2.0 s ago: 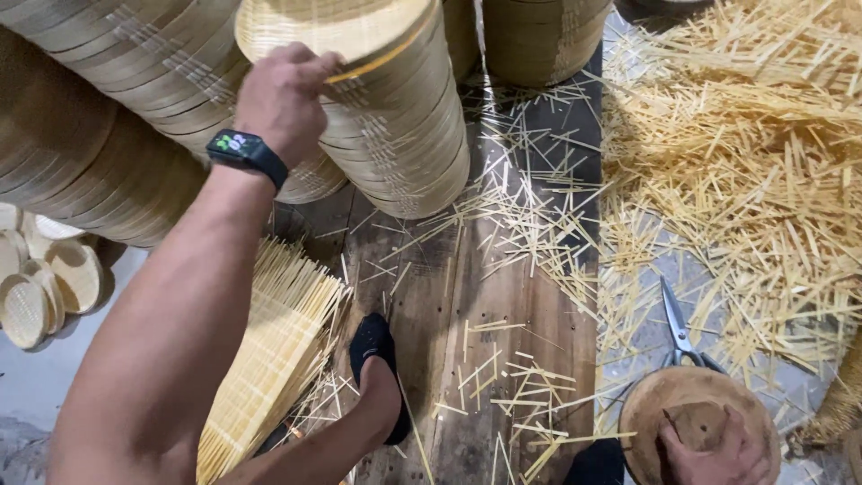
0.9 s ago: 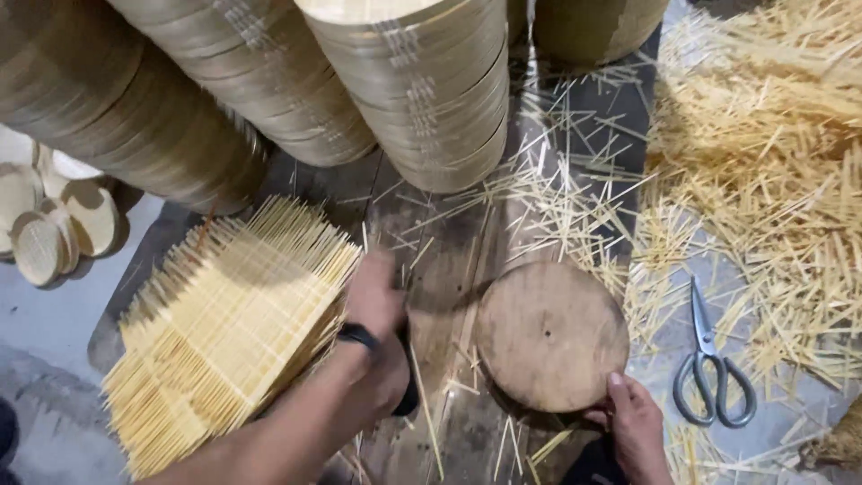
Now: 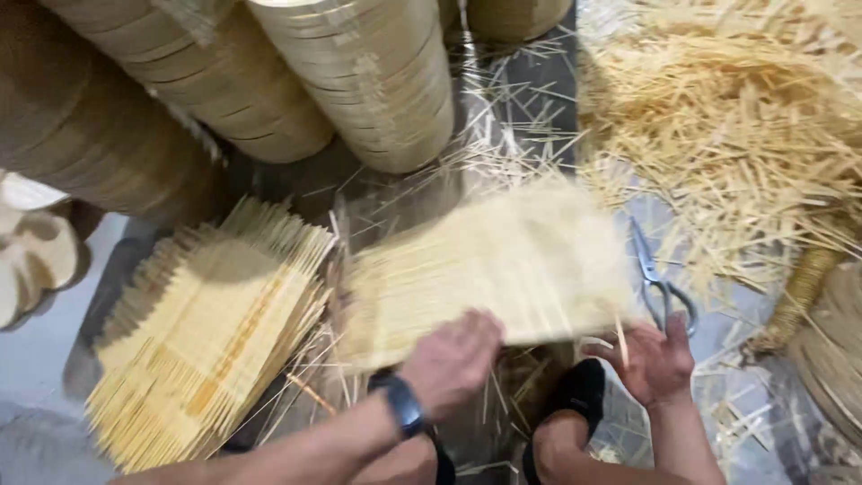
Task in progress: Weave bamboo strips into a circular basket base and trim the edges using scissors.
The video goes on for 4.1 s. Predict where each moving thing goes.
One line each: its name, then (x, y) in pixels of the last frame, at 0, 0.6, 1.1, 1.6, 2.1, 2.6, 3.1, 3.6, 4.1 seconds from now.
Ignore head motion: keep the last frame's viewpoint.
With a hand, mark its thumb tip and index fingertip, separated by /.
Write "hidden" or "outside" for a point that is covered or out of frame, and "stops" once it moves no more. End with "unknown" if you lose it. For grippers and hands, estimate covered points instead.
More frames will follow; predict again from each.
woven bamboo mat: (485, 276) (525, 278) stops
bamboo hoop: hidden hidden hidden hidden hidden (805, 239) (586, 245) (553, 328) (544, 293)
left hand: (467, 350)/(486, 321) (487, 304)/(455, 267) (486, 301)/(456, 264) (491, 337)/(528, 296) (494, 344)/(528, 295) (675, 303)/(671, 253) (447, 237)/(469, 230) (477, 237)/(478, 261) (449, 226)/(450, 249)
right hand: (661, 306)/(605, 307) (620, 330)/(624, 320) (561, 313)/(589, 292) (736, 301)/(759, 291) outside (762, 279)/(769, 290) (755, 237)/(685, 250) (687, 275)/(682, 330) (680, 267)/(667, 313)

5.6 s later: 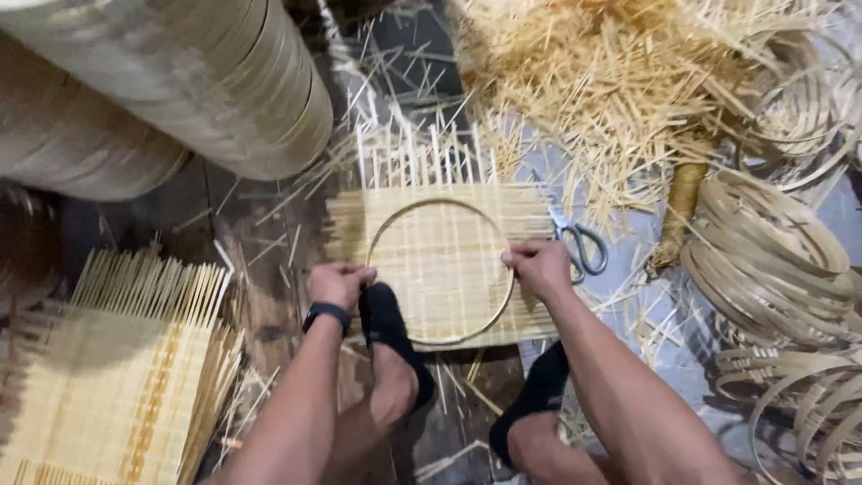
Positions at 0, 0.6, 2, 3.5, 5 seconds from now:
round wooden mold: hidden hidden hidden (436, 282) (455, 270)
woven bamboo mat: (439, 264) (439, 264) (436, 267) (439, 291) (452, 284)
metal scissors: (566, 230) (566, 230) (566, 230) (549, 248) (532, 255)
left hand: (371, 273)/(359, 272) (402, 224)/(395, 212) (419, 197)/(408, 218) (469, 310)/(403, 261) (458, 297)/(448, 239)
right hand: (506, 257)/(512, 249) (426, 319)/(438, 261) (462, 195)/(469, 221) (556, 287)/(565, 274) (534, 274)/(558, 264)

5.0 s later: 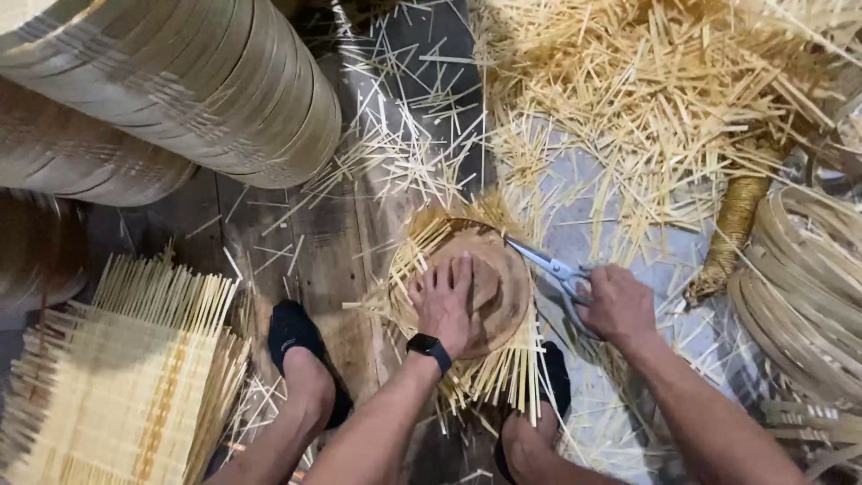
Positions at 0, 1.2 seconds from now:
woven bamboo mat: (465, 307) (447, 299)
metal scissors: (560, 273) (547, 262)
left hand: (473, 318)/(463, 257) (487, 316)/(433, 269)
right hand: (561, 296)/(590, 285) (564, 279)/(574, 263)

